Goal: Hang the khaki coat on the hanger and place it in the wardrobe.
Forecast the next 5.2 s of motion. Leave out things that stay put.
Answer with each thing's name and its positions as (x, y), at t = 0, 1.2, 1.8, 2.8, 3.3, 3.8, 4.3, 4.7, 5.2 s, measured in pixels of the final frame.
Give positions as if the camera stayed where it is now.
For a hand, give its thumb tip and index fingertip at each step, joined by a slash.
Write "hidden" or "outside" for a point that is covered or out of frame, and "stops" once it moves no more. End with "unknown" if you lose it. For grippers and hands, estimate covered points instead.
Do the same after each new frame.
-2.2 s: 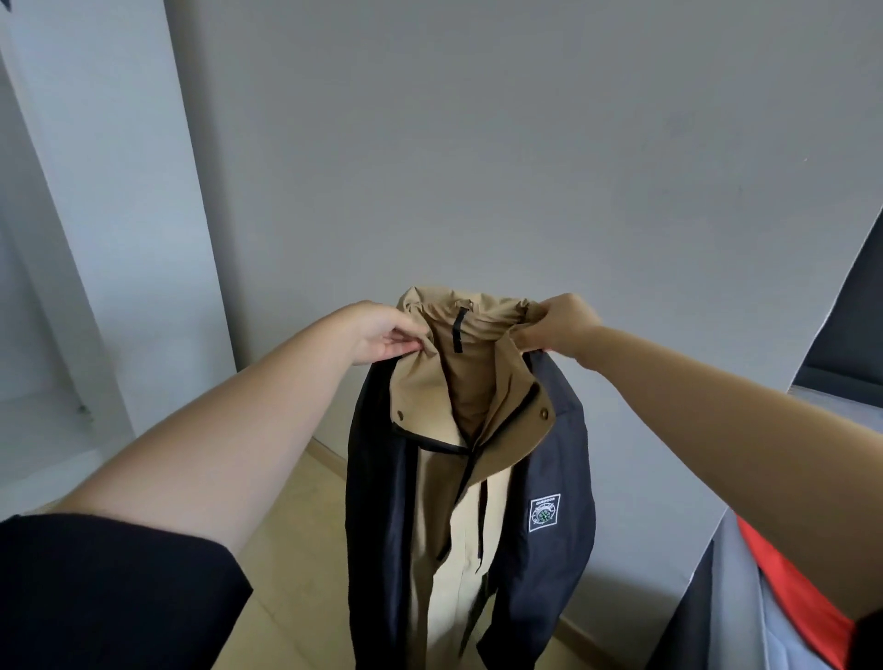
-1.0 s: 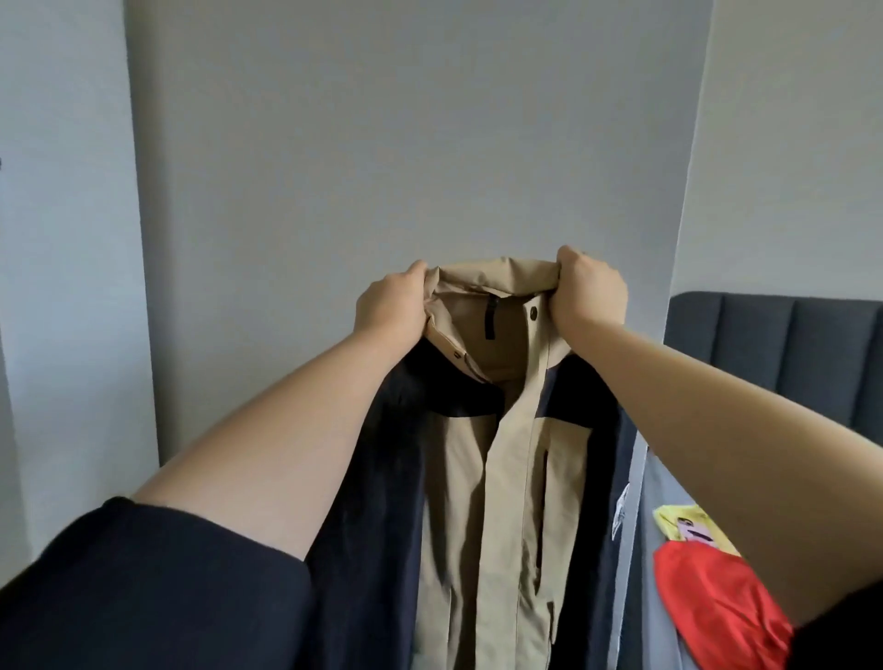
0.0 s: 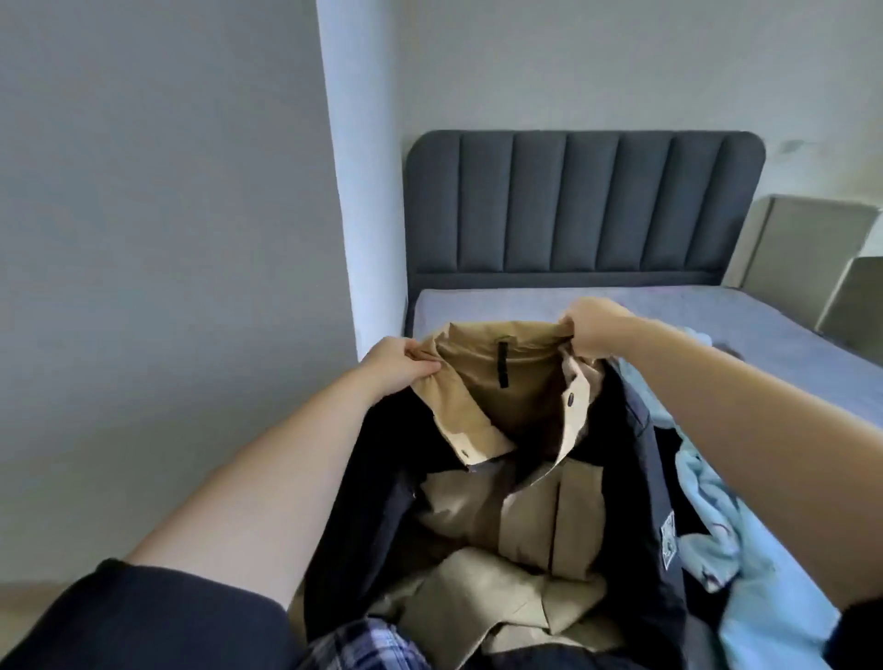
khaki and black coat: (504, 511) (507, 520) (507, 520) (507, 520) (507, 520) (507, 520) (495, 509) (487, 516) (495, 527)
pale pink wire hanger: hidden hidden outside (610, 429) (560, 455) (566, 396) (553, 380) (547, 420) (491, 378)
left hand: (439, 365)/(435, 365) (712, 650)/(729, 607) outside (553, 431)/(567, 430) (506, 448)/(517, 457) (483, 421)/(497, 393) (419, 406)/(421, 405) (407, 390)/(415, 386) (465, 411)/(466, 360)
right hand: (586, 346)/(575, 348) outside outside (733, 531)/(737, 567) (609, 432)/(594, 457) (615, 384)/(603, 410) (586, 355)/(578, 370) (576, 394)/(571, 403) (490, 377)/(489, 393)

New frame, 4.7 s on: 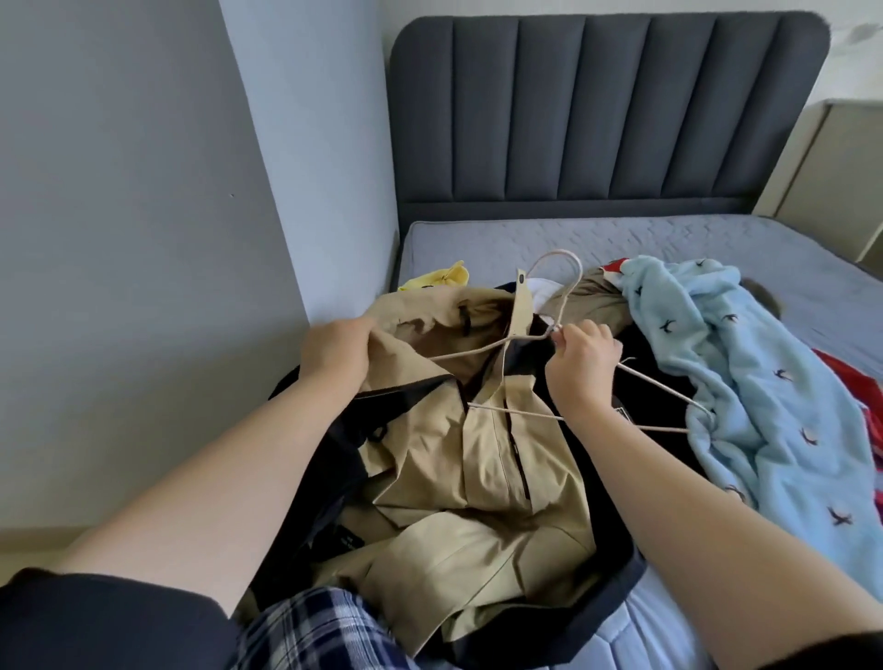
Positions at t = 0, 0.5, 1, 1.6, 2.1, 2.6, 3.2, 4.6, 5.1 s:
khaki and black coat: (455, 477) (456, 497) (459, 487) (436, 485) (432, 488) (366, 449) outside outside outside
pale pink wire hanger: (531, 366) (457, 313) (390, 329) (335, 345) (334, 362) (267, 255) outside outside outside
left hand: (357, 331)/(371, 326) (418, 358)/(418, 290) (341, 350)/(356, 348) (295, 363)/(309, 364) (277, 390)/(293, 387) (233, 297)/(264, 283) outside outside outside
right hand: (568, 335)/(563, 345) (454, 313)/(452, 334) (555, 301)/(596, 299) (495, 311)/(502, 331) (545, 314)/(538, 308) (341, 249)/(327, 253) outside outside outside

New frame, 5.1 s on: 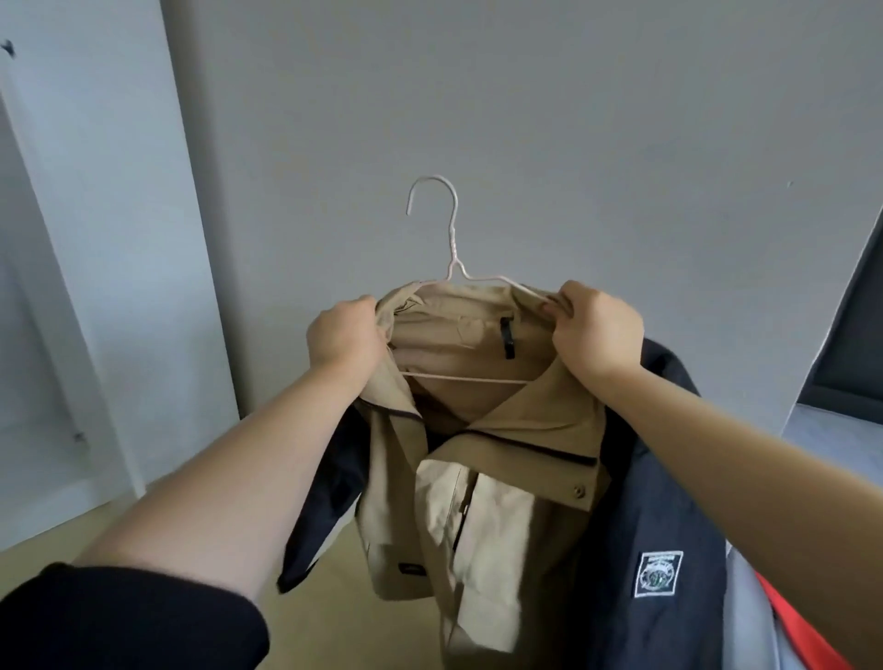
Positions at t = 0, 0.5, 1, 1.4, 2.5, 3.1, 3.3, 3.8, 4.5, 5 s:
khaki and black coat: (490, 497) (504, 526) (488, 535) (471, 539) (764, 456) outside outside outside outside outside
pale pink wire hanger: (458, 297) (451, 330) (459, 343) (457, 357) (864, 52) outside outside outside stops
left hand: (374, 322)/(368, 325) (410, 326)/(413, 348) (428, 345)/(427, 362) (423, 344)/(418, 352) (708, 49)/(694, 62) outside outside outside outside outside
right hand: (556, 300)/(568, 317) (557, 324)/(587, 302) (488, 361)/(509, 386) (517, 358)/(549, 373) outside outside outside outside outside outside

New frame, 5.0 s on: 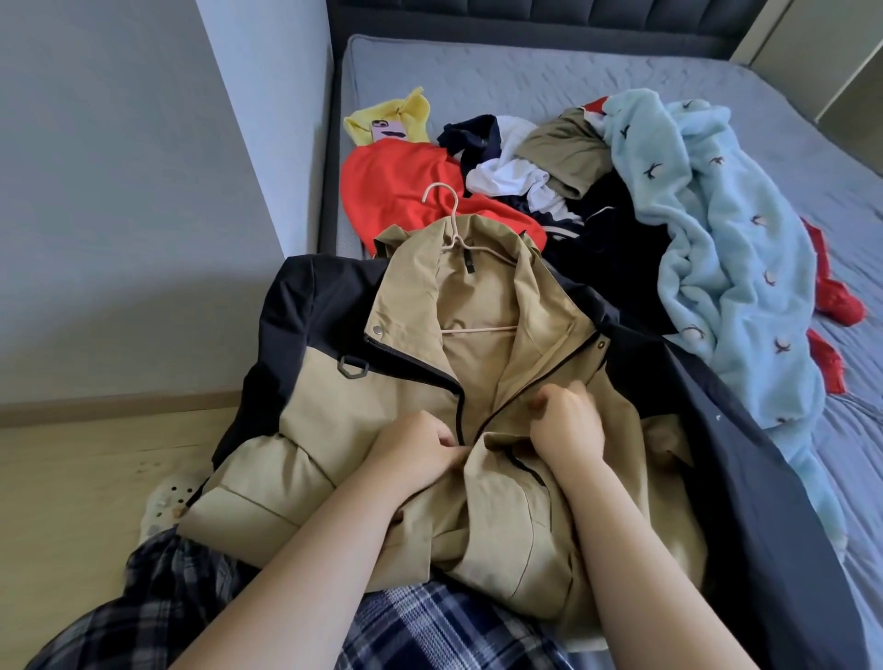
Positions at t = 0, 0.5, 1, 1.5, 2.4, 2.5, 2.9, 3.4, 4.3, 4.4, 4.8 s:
left hand: (478, 445)/(458, 464) (429, 436)/(433, 450) (407, 410)/(426, 421) (423, 413)/(445, 425) (467, 417)/(439, 456) (474, 419)/(448, 459) (481, 425)/(445, 459) (491, 467)/(438, 473) (473, 419)/(435, 438) (471, 419)/(437, 441) (464, 411)/(452, 442)
right hand: (549, 417)/(534, 402) (518, 463)/(495, 478) (474, 481)/(464, 455) (478, 477)/(468, 479) (489, 441)/(497, 461) (483, 435)/(491, 451) (487, 422)/(504, 433) (482, 406)/(480, 412) (463, 364)/(463, 368) (461, 360)/(460, 362) (465, 335)/(462, 339)

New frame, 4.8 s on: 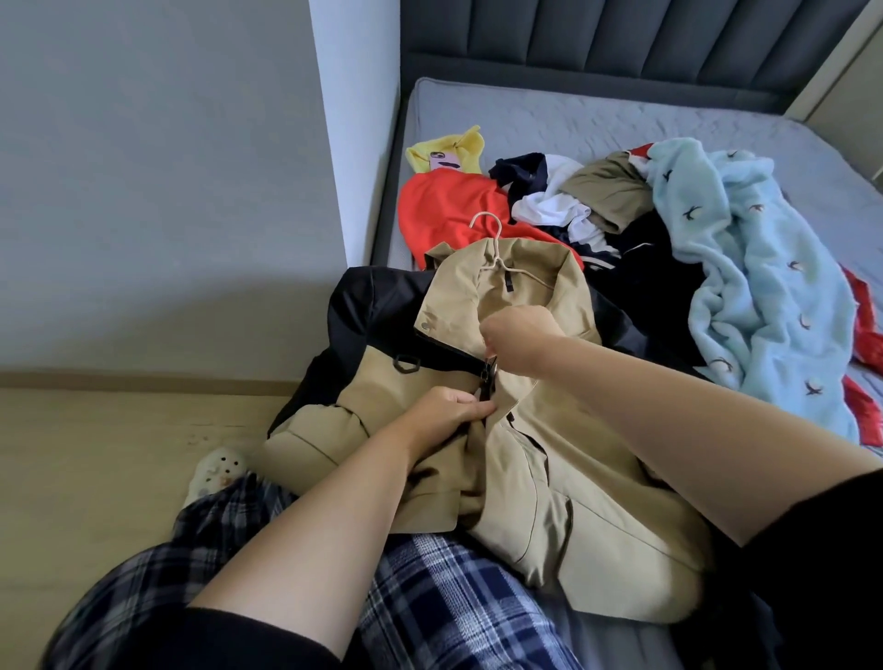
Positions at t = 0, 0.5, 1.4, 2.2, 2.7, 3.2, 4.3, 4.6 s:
khaki and black coat: (497, 428) (495, 430) (499, 426) (514, 398) (497, 391) (500, 389) hidden hidden
pale pink wire hanger: (498, 267) (498, 267) (498, 267) (498, 267) (498, 267) (493, 228) hidden hidden
left hand: (493, 409)/(480, 432) (491, 424)/(455, 418) (488, 392)/(469, 392) (506, 307)/(487, 311) (433, 266)/(429, 257) (449, 263)/(427, 291) unknown
right hand: (500, 343)/(497, 346) (513, 313)/(510, 317) (551, 240)/(548, 241) (554, 208)/(548, 213) (552, 276)/(564, 294) (542, 287)/(555, 285) unknown

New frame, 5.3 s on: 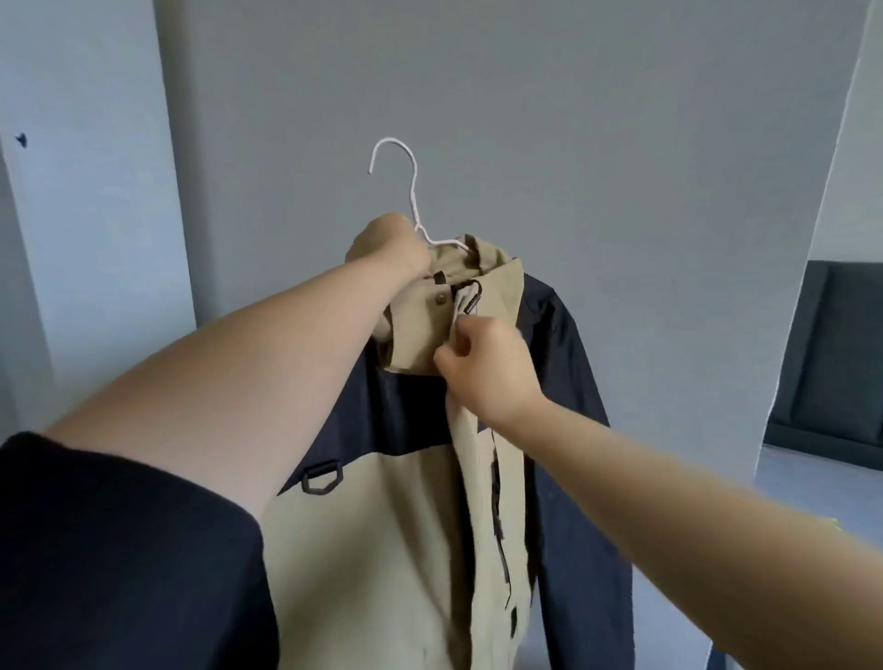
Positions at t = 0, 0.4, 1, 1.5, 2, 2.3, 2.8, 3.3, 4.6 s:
khaki and black coat: (441, 477) (404, 494) (397, 525) (418, 532) (431, 545) (432, 588) (384, 509) (327, 381) outside
pale pink wire hanger: (418, 229) (421, 274) (369, 296) (396, 314) (421, 326) (399, 344) (345, 357) (273, 284) outside
left hand: (419, 245)/(408, 252) (416, 275)/(404, 302) (361, 300)/(367, 316) (390, 310)/(398, 326) (413, 324)/(422, 345) (364, 338)/(374, 322) (338, 408)/(330, 405) (274, 350)/(261, 339) outside
right hand: (452, 348)/(467, 359) (535, 355)/(529, 345) (601, 379)/(577, 378) (509, 336)/(524, 362) (485, 383)/(504, 398) (463, 381)/(478, 387) (391, 387)/(399, 396) (309, 317)/(313, 337) outside

